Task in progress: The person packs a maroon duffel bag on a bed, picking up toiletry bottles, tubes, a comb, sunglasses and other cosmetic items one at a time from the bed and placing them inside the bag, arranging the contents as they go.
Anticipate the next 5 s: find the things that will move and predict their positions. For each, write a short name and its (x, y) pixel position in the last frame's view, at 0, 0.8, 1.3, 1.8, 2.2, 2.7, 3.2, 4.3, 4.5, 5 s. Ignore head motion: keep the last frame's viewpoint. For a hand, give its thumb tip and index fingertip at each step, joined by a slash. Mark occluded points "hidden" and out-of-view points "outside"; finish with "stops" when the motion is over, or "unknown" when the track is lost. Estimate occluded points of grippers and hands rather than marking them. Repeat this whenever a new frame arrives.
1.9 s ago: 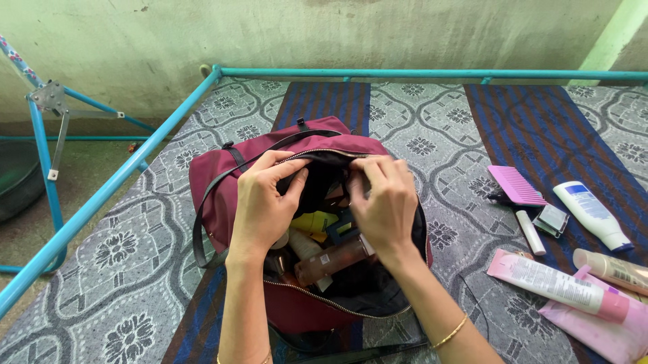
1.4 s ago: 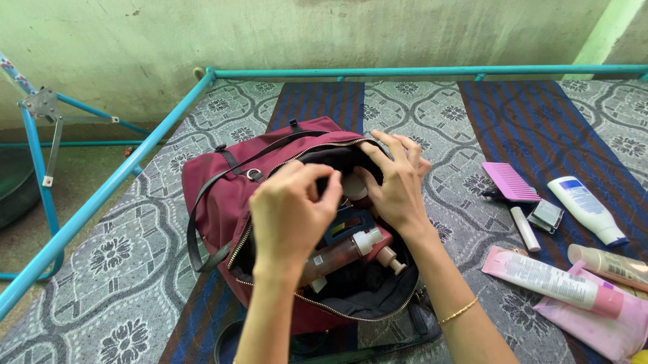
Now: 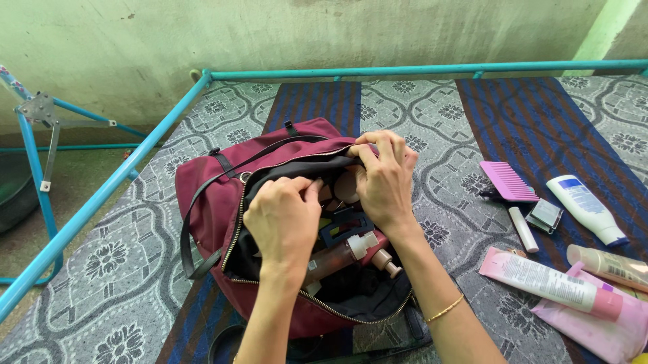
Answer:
small flat silver packet: (545, 215) (545, 215) (545, 215) (545, 215) (545, 215) (540, 214) (544, 220) (412, 213) (398, 249) (391, 286)
left hand: (316, 181)/(308, 185) (271, 203)/(261, 204) (284, 196)/(271, 182) (302, 196)/(292, 187) (302, 197)/(292, 187) (301, 197)/(292, 188) (299, 197)/(291, 187) (378, 281)/(377, 270) (377, 311)/(368, 290) (383, 329)/(389, 308)
right hand: (353, 164)/(351, 154) (364, 165)/(361, 155) (404, 174)/(412, 162) (550, 213)/(557, 206) (539, 215)/(557, 202) (530, 220)/(547, 199) (522, 228)/(561, 203) (426, 201)/(420, 197) (412, 238)/(408, 232) (411, 271)/(416, 266)

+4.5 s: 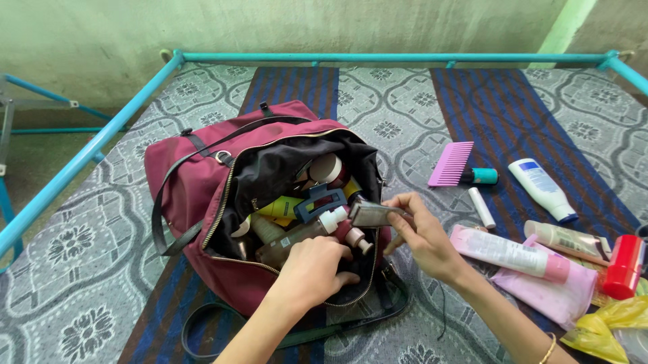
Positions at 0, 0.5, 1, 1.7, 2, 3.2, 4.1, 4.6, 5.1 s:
maroon duffel bag: (265, 207) (273, 211) (273, 208) (275, 206) (276, 206) (278, 204) (271, 205) (278, 205) (279, 203)
small flat silver packet: (375, 214) (368, 248) (380, 253) (370, 262) (372, 265) (351, 246) hidden hidden hidden
amber spray bottle with white top: (301, 237) (301, 237) (301, 237) (304, 206) (302, 207) (299, 210) (295, 224) (302, 225) (306, 219)
pink pump bottle: (346, 232) (346, 232) (346, 232) (345, 193) (347, 195) (349, 197) (344, 195) stops
left hand: (356, 283)/(348, 265) (362, 300)/(368, 281) (345, 266)/(359, 249) (347, 252)/(340, 240) (345, 238)/(342, 237) (346, 234)/(346, 230) (350, 248)/(349, 247) (360, 239)/(358, 235) (353, 228)/(354, 224)
right hand: (390, 214)/(386, 209) (389, 245)/(393, 239) (398, 253)/(404, 242) (390, 275)/(380, 261) (395, 282)/(378, 267) (360, 249)/(365, 242) (370, 242)/(375, 238) (472, 195)/(484, 187) (479, 209)/(488, 199)

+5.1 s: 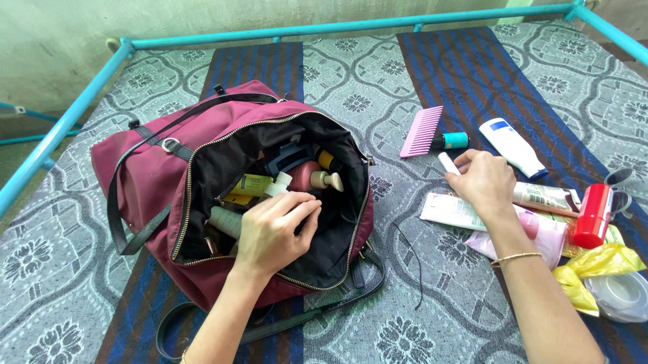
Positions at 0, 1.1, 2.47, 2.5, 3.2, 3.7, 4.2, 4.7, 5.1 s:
maroon duffel bag: (235, 192) (229, 203) (225, 202) (225, 202) (235, 199) stops
white lip balm stick: (451, 167) (301, 189) (303, 185) (312, 188) (320, 240) (307, 244) hidden hidden hidden
amber spray bottle with white top: (265, 205) (257, 227) stops
left hand: (317, 209)/(316, 206) (234, 180)/(227, 160) (279, 207)/(271, 201) (290, 214)/(281, 207) (308, 229)/(301, 230) (306, 223)/(298, 228) (306, 226)/(300, 228) (305, 237)/(300, 236) (309, 240)/(305, 233)
right hand: (448, 177)/(456, 166) (317, 202)/(316, 186) (331, 185)/(331, 169) (339, 185)/(339, 170) (335, 257)/(332, 246) (326, 262)/(320, 250) (322, 241)/(315, 234) (321, 228)/(336, 225) (323, 238)/(331, 232)

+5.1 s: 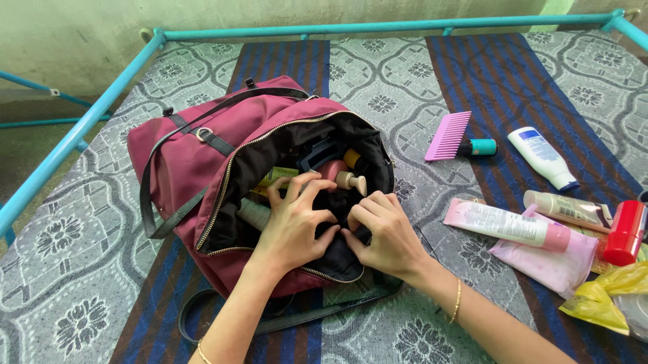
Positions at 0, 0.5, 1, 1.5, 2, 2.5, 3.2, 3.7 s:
pink and white tube: (506, 224) (506, 224) (503, 221) (500, 217) (446, 197) (378, 228) (345, 189) (300, 199)
left hand: (333, 234)/(329, 228) (331, 215)/(329, 207) (326, 206)/(325, 196) (327, 206)/(326, 196) (335, 211)/(333, 185) (343, 219)/(349, 205) (300, 197)/(302, 179) (213, 179)/(245, 148)
right hand: (347, 234)/(356, 228) (425, 194)/(432, 177) (480, 240)/(482, 197) (480, 236)/(483, 201) (425, 196)/(418, 174) (357, 234)/(354, 207) (375, 214)/(361, 183) (339, 223)/(332, 185)

